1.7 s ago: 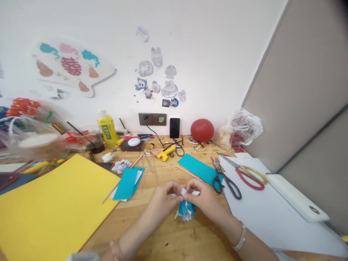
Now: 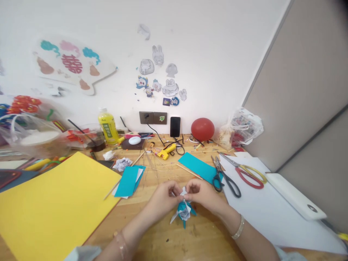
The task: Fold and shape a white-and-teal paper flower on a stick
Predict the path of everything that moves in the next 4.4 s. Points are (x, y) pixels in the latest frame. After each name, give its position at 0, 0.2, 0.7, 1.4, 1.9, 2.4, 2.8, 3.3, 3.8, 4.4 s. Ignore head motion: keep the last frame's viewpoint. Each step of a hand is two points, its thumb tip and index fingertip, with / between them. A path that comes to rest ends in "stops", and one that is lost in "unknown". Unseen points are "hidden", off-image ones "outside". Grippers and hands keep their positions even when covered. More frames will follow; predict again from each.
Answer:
left hand: (186, 197)/(183, 197) (186, 198)/(184, 198) (185, 199)/(185, 200) (184, 201)/(180, 206) (182, 200)/(181, 203) (185, 197)/(183, 197) (182, 185)/(184, 193) (182, 187)/(181, 193) (182, 189)/(181, 195) (179, 185)/(178, 192)
right hand: (182, 199)/(188, 194) (182, 199)/(186, 195) (186, 197)/(187, 198) (185, 200)/(184, 199) (184, 199)/(183, 200) (186, 200)/(183, 201) (186, 193)/(181, 195) (185, 197)/(184, 203) (185, 201)/(183, 209) (183, 198)/(177, 200)

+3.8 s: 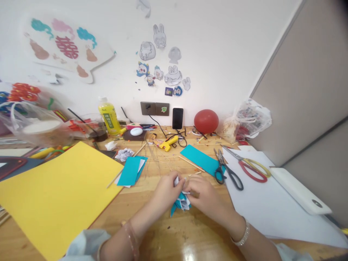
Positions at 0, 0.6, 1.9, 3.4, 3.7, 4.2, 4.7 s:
white-and-teal paper flower: (182, 199) (181, 195) (180, 193) (178, 187) (175, 186) (175, 186) (169, 180)
left hand: (183, 180)/(182, 186) (181, 177)/(180, 183) (180, 172)/(179, 180) (178, 167)/(177, 176) (179, 168)/(177, 176) (178, 168)/(178, 177) (168, 165)/(169, 171)
right hand: (186, 191)/(184, 199) (184, 189)/(178, 191) (186, 187)/(178, 194) (187, 184)/(177, 180) (180, 190)/(177, 180) (187, 179)/(185, 171) (183, 184)/(179, 179)

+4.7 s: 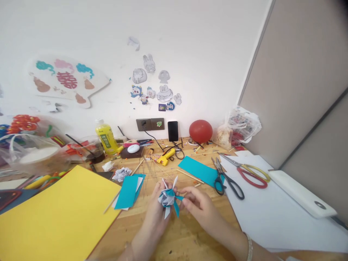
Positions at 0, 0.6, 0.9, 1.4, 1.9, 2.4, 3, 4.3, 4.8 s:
white-and-teal paper flower: (168, 197) (183, 207) (185, 204) (184, 201) (187, 204) (188, 202) (187, 204) (188, 215) (189, 216)
left hand: (167, 181)/(168, 187) (176, 183)/(181, 194) (184, 192)/(184, 190) (181, 190)/(180, 190) (181, 194)/(183, 193) (183, 196)/(186, 192) (183, 196)/(185, 194) (183, 207)/(185, 205) (184, 195)/(186, 194)
right hand: (182, 201)/(179, 195) (191, 187)/(188, 194) (192, 188)/(187, 193) (191, 190)/(187, 185) (188, 194)/(185, 191) (189, 194)/(187, 191) (189, 195)/(191, 196) (189, 205)/(190, 203) (190, 207)/(188, 204)

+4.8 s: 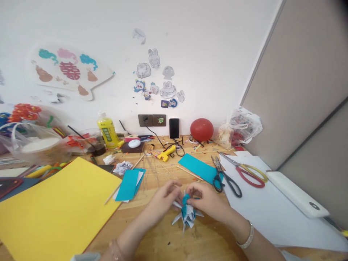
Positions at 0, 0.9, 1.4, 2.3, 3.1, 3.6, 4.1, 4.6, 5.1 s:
white-and-teal paper flower: (188, 211) (185, 209) (183, 207) (182, 204) (182, 204) (181, 205) (182, 208) (183, 208) (181, 202)
left hand: (184, 191)/(185, 190) (185, 189)/(183, 197) (184, 187)/(182, 195) (182, 184)/(181, 192) (182, 184)/(181, 192) (181, 184)/(179, 193) (181, 186)/(179, 193) (181, 185)/(180, 194) (177, 182)/(177, 191)
right hand: (189, 202)/(187, 199) (187, 198)/(183, 202) (186, 207)/(181, 200) (190, 200)/(179, 198) (192, 200)/(179, 198) (191, 202)/(177, 197) (192, 207)/(176, 203) (192, 207)/(177, 203) (191, 200)/(179, 197)

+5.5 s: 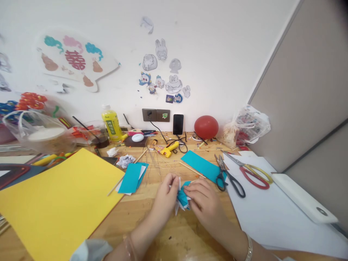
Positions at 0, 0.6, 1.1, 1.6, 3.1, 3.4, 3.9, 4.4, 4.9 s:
white-and-teal paper flower: (183, 197) (185, 191) (189, 193) (188, 196) (195, 207) (195, 207) (196, 205) (195, 209) (193, 210)
left hand: (179, 178)/(179, 186) (176, 175)/(178, 181) (185, 186)/(187, 184) (186, 186)/(188, 185) (193, 200)/(189, 195) (192, 198)/(189, 196) (190, 199)/(191, 197) (191, 185)/(191, 192) (196, 194)/(189, 197)
right hand: (191, 194)/(182, 195) (194, 183)/(189, 182) (192, 183)/(191, 184) (190, 186)/(187, 184) (192, 197)/(193, 194) (193, 196)/(193, 193) (194, 194)/(192, 193) (193, 196)/(192, 198) (193, 200)/(192, 209)

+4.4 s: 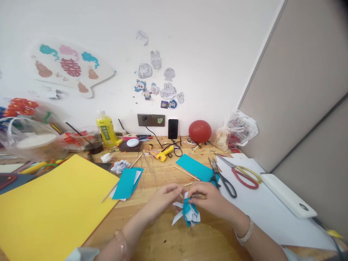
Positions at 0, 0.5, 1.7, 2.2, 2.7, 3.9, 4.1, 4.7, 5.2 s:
white-and-teal paper flower: (189, 211) (187, 212) (187, 213) (188, 212) (188, 212) (189, 214) (187, 214) (186, 216) (182, 208)
left hand: (185, 188)/(186, 195) (190, 196)/(183, 200) (185, 193)/(184, 200) (184, 203)/(188, 201) (179, 205)/(186, 208) (182, 201)/(185, 207) (182, 202)/(183, 208) (183, 204)/(182, 211) (183, 191)/(180, 200)
right hand: (188, 199)/(186, 200) (187, 202)/(187, 211) (191, 199)/(187, 206) (194, 201)/(190, 209) (194, 200)/(187, 204) (191, 202)/(189, 205) (190, 201)/(188, 206) (189, 202)/(187, 208) (189, 200)/(180, 199)

